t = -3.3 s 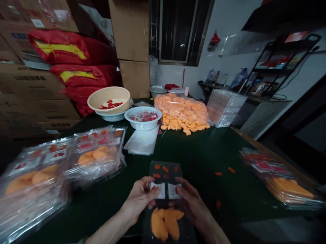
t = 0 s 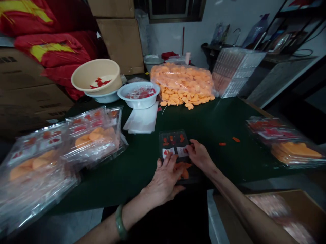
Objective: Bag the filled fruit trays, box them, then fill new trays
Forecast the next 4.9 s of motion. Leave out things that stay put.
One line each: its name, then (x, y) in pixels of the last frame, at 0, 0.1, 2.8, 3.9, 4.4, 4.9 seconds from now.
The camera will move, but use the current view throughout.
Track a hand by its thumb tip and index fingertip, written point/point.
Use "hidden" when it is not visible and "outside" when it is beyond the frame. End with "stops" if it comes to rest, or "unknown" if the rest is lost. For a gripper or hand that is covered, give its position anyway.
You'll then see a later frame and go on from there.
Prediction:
clear fruit tray with white packets: (177, 157) (178, 158) (199, 161) (199, 157) (201, 161) (196, 210)
clear plastic bag: hidden hidden (149, 120) (150, 119) (148, 119) (172, 139)
left hand: (181, 187)/(186, 167) (178, 186)/(184, 169) (147, 126)/(145, 124) (149, 119)/(147, 119) (158, 116)/(157, 119) (184, 153)/(180, 152)
right hand: (189, 146)/(188, 142) (188, 145)/(188, 142) (208, 151)/(206, 141) (207, 149)/(205, 141) (210, 147)/(206, 140) (198, 188)/(186, 169)

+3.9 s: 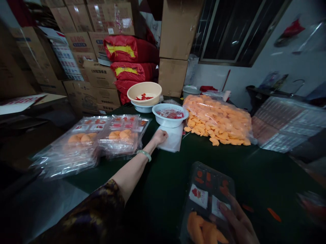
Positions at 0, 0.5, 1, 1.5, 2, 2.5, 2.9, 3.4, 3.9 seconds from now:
clear fruit tray with white packets: (209, 205) (211, 212) outside outside outside outside outside outside (185, 209)
clear plastic bag: (170, 138) (168, 138) (184, 167) (181, 173) (182, 175) (190, 179) (184, 193) (167, 216) (185, 201)
left hand: (169, 137)/(167, 136) (178, 138)/(176, 140) (192, 189)/(188, 186) (186, 207)/(184, 211) (175, 195)/(175, 190) (166, 186)/(164, 192) (156, 206)/(160, 209) (126, 238)/outside (150, 219)/(156, 227)
right hand: (222, 200)/(223, 190) (226, 199)/(225, 188) (195, 243)/(188, 210) outside/(205, 220) outside/(200, 218) outside/(207, 226) outside outside (186, 242)/(202, 233)

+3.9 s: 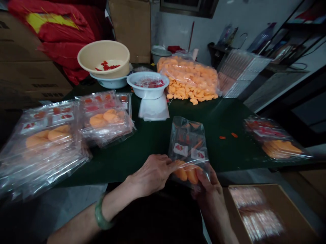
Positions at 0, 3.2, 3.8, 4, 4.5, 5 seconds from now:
clear fruit tray with white packets: (188, 155) (28, 131) stops
clear plastic bag: (188, 149) (28, 131) stops
left hand: (171, 170)/(177, 172) (31, 145)/(21, 131) (231, 143)/(235, 143) (250, 131)/(251, 133) (269, 135)/(267, 136) (271, 133)/(263, 135)
right hand: (199, 170)/(203, 162) (169, 161)/(167, 158) (317, 159)/(315, 155) (316, 141)/(313, 141) (281, 131)/(290, 138) (298, 128)/(293, 128)

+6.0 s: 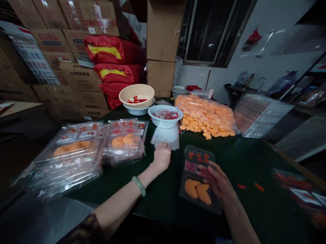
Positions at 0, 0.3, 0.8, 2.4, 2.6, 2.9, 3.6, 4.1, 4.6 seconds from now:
clear fruit tray with pink packets: (200, 178) (199, 178) (200, 179) (197, 201) (187, 197) (179, 179) (218, 224) outside outside
clear plastic bag: (166, 137) (166, 137) (170, 138) (176, 147) (174, 146) (176, 142) (194, 153) (202, 171) (213, 176)
left hand: (167, 156)/(170, 152) (168, 147)/(166, 145) (169, 140)/(165, 139) (176, 137)/(174, 139) (176, 135)/(174, 135) (177, 135)/(178, 137) (195, 158)/(196, 160) (210, 198)/(212, 200) (217, 199)/(219, 204)
right hand: (207, 167)/(209, 163) (207, 167)/(209, 164) (206, 168)/(208, 163) (200, 179)/(194, 172) (188, 172)/(181, 164) (178, 159)/(176, 158) (213, 193)/(202, 184) outside/(215, 222) outside/(233, 212)

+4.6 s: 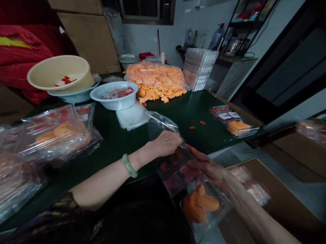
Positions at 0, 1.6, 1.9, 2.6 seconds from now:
clear fruit tray with pink packets: (190, 184) (155, 181) (156, 167) (165, 128)
clear plastic bag: (163, 129) (154, 153) (158, 155) (165, 126)
left hand: (173, 145)/(175, 148) (131, 181)/(143, 180) (133, 174)/(144, 170) (148, 156)/(159, 149)
right hand: (188, 164)/(186, 147) (177, 190)/(175, 201) unknown

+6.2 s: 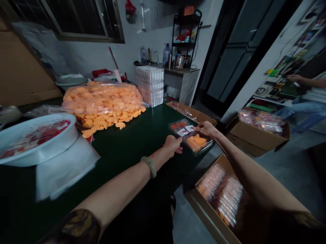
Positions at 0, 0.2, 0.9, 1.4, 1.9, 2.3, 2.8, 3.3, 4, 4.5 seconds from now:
clear fruit tray with white packets: (191, 135) (191, 136) (165, 150) (69, 238) (116, 200) (111, 205) (109, 207) (115, 209) outside outside
clear plastic bag: (66, 169) (66, 169) (66, 169) (66, 169) (65, 167) (75, 166) (70, 166) (44, 167) (88, 196) (77, 206)
left hand: (181, 138)/(182, 141) (184, 138)/(183, 141) (158, 155)/(154, 148) (74, 228)/(75, 221) (75, 180)/(74, 181) (69, 160)/(65, 168) (40, 155)/(43, 159) (29, 185)/(37, 190) (90, 217)/(84, 228) (93, 231)/(89, 243)
right hand: (192, 130)/(196, 131) (190, 131)/(197, 133) (173, 139)/(173, 135) (100, 193)/(113, 169) (124, 176)/(129, 159) (121, 179)/(128, 159) (119, 183)/(128, 160) (124, 184)/(129, 161) outside/(109, 230) outside/(129, 199)

